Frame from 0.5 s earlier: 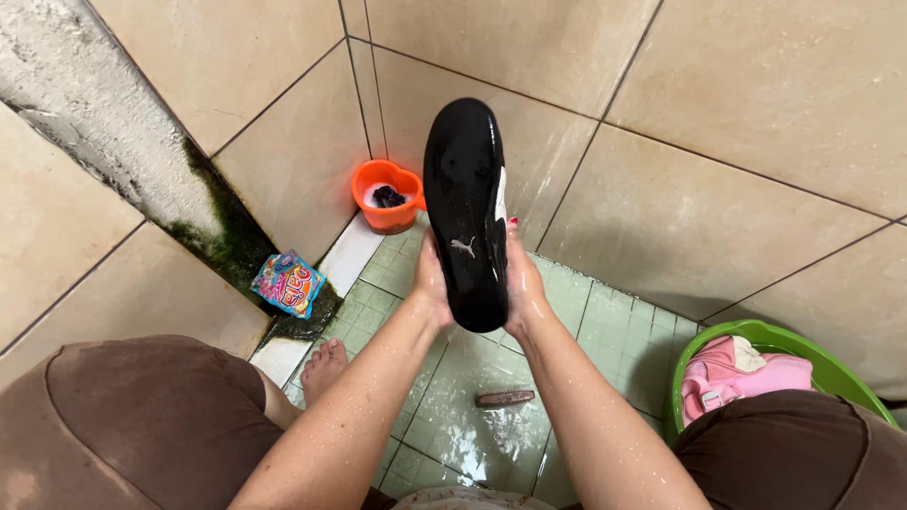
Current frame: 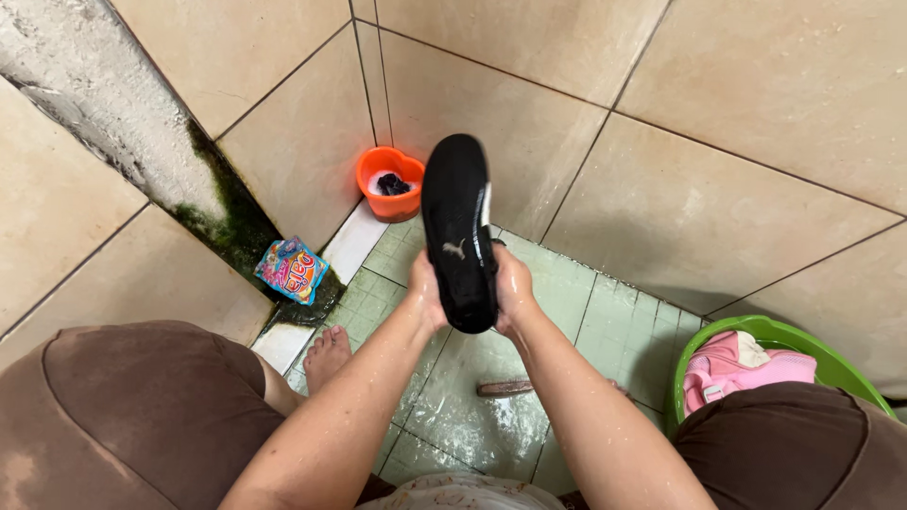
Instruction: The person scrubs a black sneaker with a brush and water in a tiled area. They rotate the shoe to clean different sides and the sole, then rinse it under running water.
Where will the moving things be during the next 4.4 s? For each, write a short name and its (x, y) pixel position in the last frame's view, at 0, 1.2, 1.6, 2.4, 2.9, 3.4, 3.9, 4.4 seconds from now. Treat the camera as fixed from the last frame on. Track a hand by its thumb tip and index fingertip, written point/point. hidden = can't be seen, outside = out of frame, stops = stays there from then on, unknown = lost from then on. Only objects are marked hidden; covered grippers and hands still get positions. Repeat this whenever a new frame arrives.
black sneaker with white stripe: (459, 234) (552, 139) (501, 227) (523, 254) (538, 244) (539, 222) (562, 160) (550, 165)
left hand: (435, 244)/(467, 242) (597, 122)/(543, 60) (517, 186)/(458, 184) (496, 228)/(523, 244) (515, 235)/(535, 248) (497, 209)/(521, 221) (490, 192)/(525, 193) (486, 197)/(518, 195)
right hand: (492, 244)/(472, 248) outside (628, 88)/(633, 116) (548, 234)/(524, 240) (550, 227)/(533, 235) (549, 220)/(529, 225) (593, 204)/(556, 189) (577, 204)/(552, 191)

